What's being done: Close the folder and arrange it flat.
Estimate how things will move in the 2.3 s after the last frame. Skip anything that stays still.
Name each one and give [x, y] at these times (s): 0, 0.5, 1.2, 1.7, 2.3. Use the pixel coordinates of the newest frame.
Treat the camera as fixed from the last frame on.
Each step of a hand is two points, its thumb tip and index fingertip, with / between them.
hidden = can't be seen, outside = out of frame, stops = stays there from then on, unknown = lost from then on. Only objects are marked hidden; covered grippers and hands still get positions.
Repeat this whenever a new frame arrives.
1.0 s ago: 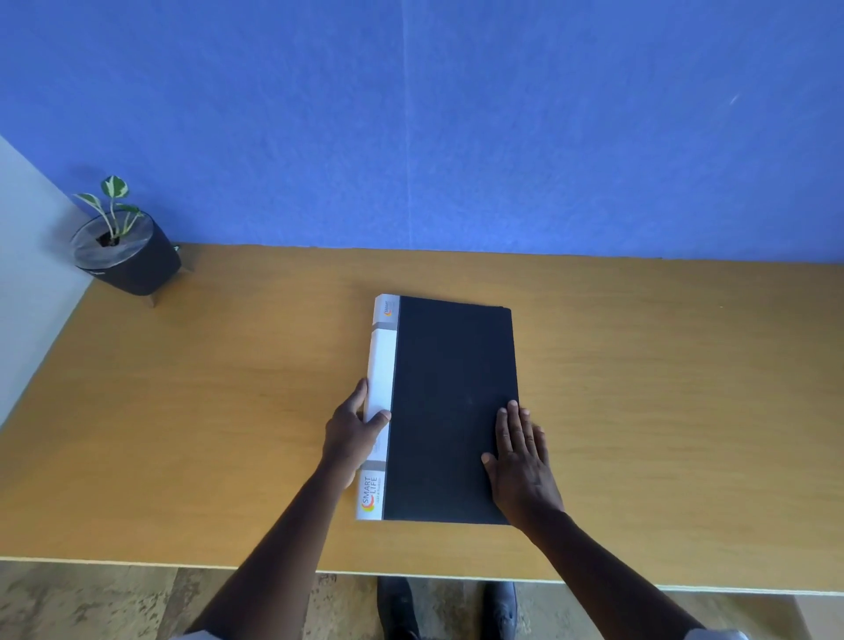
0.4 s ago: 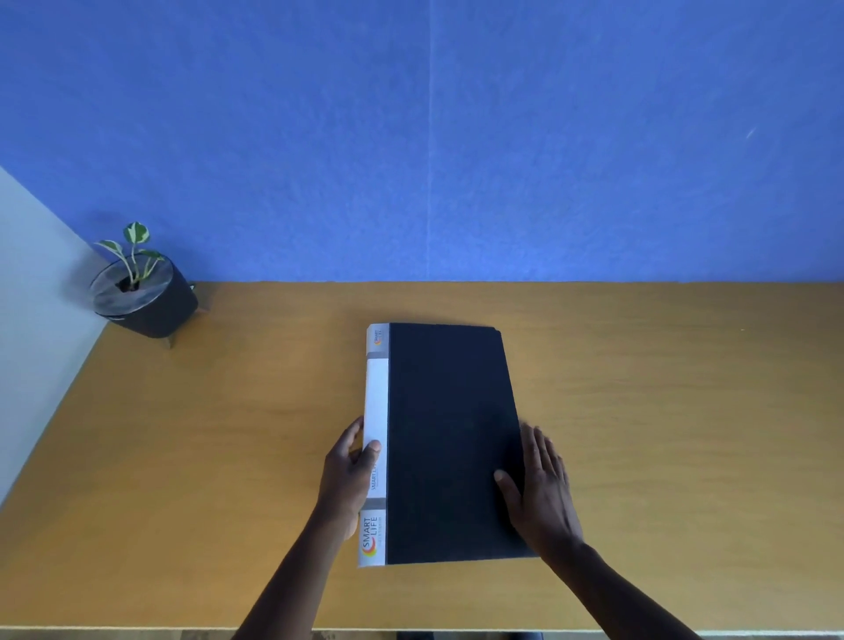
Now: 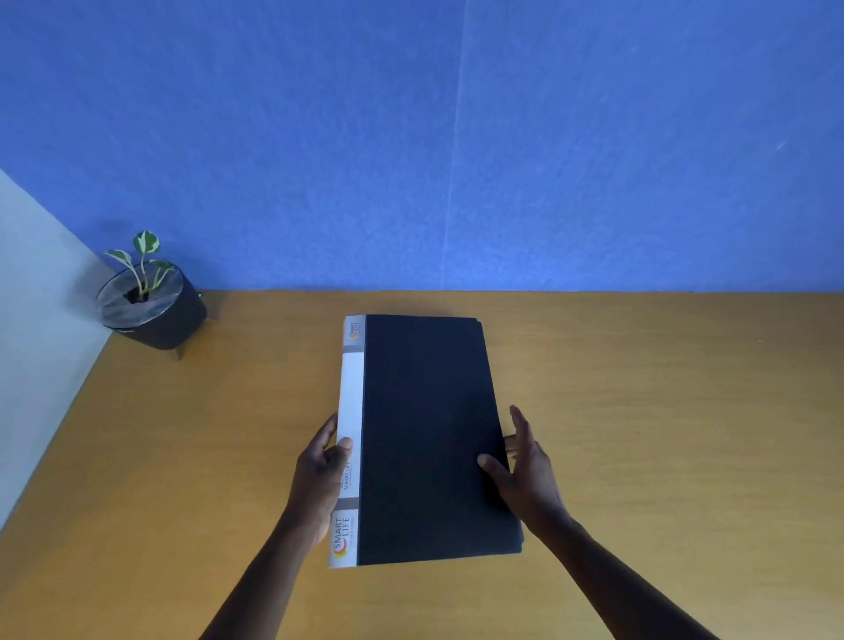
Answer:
black folder with white spine: [421, 438] [384, 414] [370, 380] stops
left hand: [350, 442]/[351, 418] [317, 420]/[312, 403] [304, 384]/[294, 368] [307, 385]/[295, 376] [337, 396]/[322, 364]
right hand: [482, 455]/[515, 406] [444, 424]/[466, 380] [429, 394]/[445, 353] [429, 392]/[443, 352] [412, 405]/[432, 372]

